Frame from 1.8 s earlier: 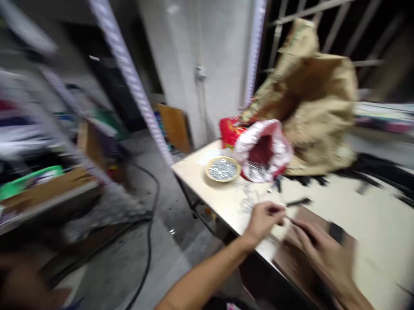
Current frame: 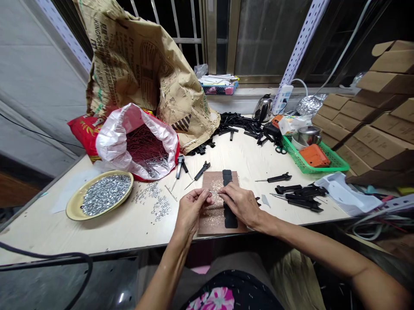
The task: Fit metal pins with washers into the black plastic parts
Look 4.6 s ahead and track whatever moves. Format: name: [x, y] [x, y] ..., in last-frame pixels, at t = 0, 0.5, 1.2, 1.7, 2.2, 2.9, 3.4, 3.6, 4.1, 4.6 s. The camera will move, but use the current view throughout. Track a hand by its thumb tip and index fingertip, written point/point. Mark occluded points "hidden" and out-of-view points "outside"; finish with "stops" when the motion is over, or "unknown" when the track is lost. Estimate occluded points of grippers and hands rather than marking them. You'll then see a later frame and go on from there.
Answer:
black plastic part with metal pin: [232, 196] [238, 194] [244, 192] [246, 192] [247, 193] [251, 180] [252, 180] [259, 182] [257, 193] [242, 203]
left hand: [211, 191]/[209, 191] [220, 189]/[218, 188] [222, 186]/[221, 187] [222, 185]/[222, 186] [225, 186]/[225, 186] [218, 194]/[216, 182] [218, 195]/[218, 184] [223, 214]/[227, 206] [223, 227]/[227, 225] [217, 199]/[215, 201]
right hand: [221, 195]/[218, 195] [230, 192]/[228, 194] [231, 191]/[229, 191] [232, 191]/[229, 190] [234, 191]/[232, 190] [240, 181]/[240, 185] [244, 179]/[241, 180] [250, 180]/[246, 180] [249, 193]/[244, 192] [232, 204]/[227, 203]

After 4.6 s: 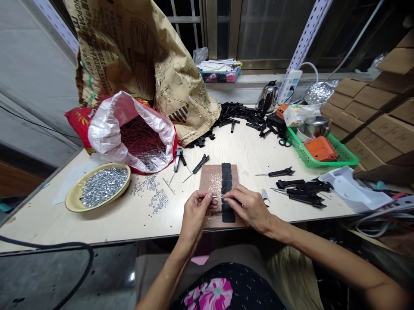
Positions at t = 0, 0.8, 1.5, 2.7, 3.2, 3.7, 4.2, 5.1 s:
black plastic part with metal pin: [239, 199] [242, 196] [253, 199] [247, 196] [253, 182] [254, 188] [255, 165] [258, 192]
left hand: [213, 194]/[211, 196] [216, 194]/[214, 194] [220, 195]/[218, 194] [217, 191]/[215, 190] [214, 188]/[211, 178] [216, 197]/[214, 182] stops
right hand: [228, 199]/[223, 199] [228, 197]/[225, 198] [232, 198]/[229, 198] [228, 197]/[222, 193] [239, 183]/[233, 179] [235, 188]/[233, 190] [236, 182]/[235, 186] [236, 198]/[237, 200]

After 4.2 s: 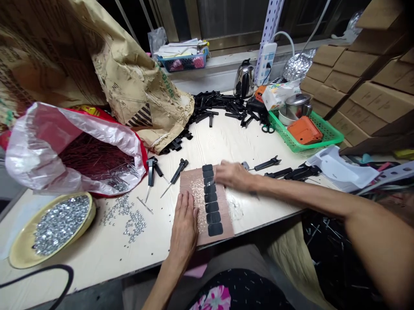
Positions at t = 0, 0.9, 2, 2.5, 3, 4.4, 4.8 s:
black plastic part with metal pin: [232, 174] [232, 192] [235, 179] [235, 182] [245, 181] [295, 161] [295, 161]
black plastic part with metal pin: [179, 171] [179, 171] [179, 171] [179, 171] [179, 171] [189, 179] [188, 189]
left hand: [198, 211]/[194, 193] [196, 210]/[194, 195] [197, 211]/[194, 194] [197, 211]/[195, 194] [196, 212]/[193, 194] [127, 213]/[133, 208] [138, 206]/[143, 208]
right hand: [218, 191]/[219, 194] [220, 210]/[223, 210] [217, 188]/[218, 191] [215, 191]/[217, 193] [228, 186]/[230, 187] [167, 185]/[164, 184] [170, 195]/[165, 194]

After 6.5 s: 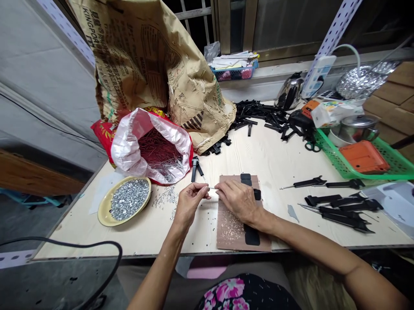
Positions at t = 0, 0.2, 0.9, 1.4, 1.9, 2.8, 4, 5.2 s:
black plastic part with metal pin: [238, 192] [239, 192] [237, 194] [250, 195] [270, 193] [273, 196] [303, 190] hidden
black plastic part with metal pin: [194, 170] [194, 170] [194, 170] [194, 170] [194, 170] [194, 170] [194, 170] [212, 176]
left hand: [209, 188]/[208, 187] [211, 188]/[209, 187] [212, 189]/[211, 188] [224, 189]/[222, 188] [237, 198]/[235, 183] [238, 198]/[236, 183] [236, 200]/[234, 186] [170, 234]/[174, 227]
right hand: [219, 190]/[217, 189] [219, 189]/[219, 190] [220, 192]/[217, 189] [235, 193]/[231, 190] [257, 191]/[255, 193] [261, 197]/[260, 201] [287, 197]/[286, 196] [197, 182]/[190, 178]

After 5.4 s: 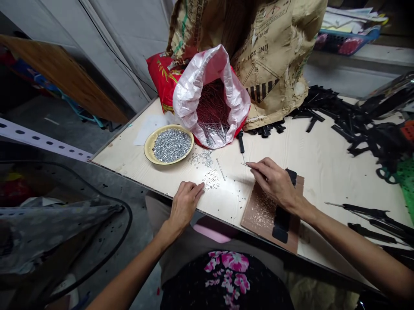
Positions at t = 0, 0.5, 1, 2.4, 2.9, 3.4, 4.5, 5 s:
black plastic part with metal pin: [265, 172] [250, 189] [255, 191] [293, 198] [320, 189] [309, 210] [319, 220] [333, 221]
left hand: [202, 191]/[205, 185] [209, 183]/[210, 183] [233, 180]/[231, 178] [277, 183]/[272, 183] [281, 193]/[283, 180] [279, 193]/[282, 180] [276, 194]/[279, 181] [261, 190]/[267, 182]
right hand: [254, 172]/[247, 164] [237, 187]/[231, 183] [246, 186]/[239, 183] [284, 193]/[277, 186] [306, 187]/[300, 188] [305, 197]/[296, 199] [319, 219]/[311, 219] [271, 166]/[263, 164]

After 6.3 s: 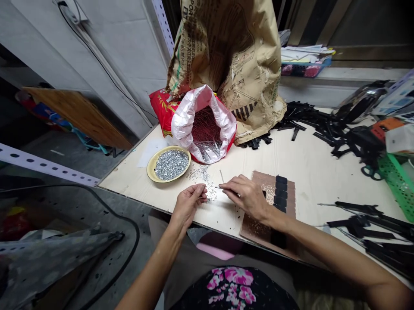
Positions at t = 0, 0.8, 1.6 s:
black plastic part with metal pin: [239, 190] [248, 193] [261, 197]
left hand: [206, 188]/[206, 188] [224, 185]/[223, 183] [244, 187]/[241, 186]
right hand: [226, 191]/[220, 187] [239, 190]/[234, 189] [252, 191]/[249, 190]

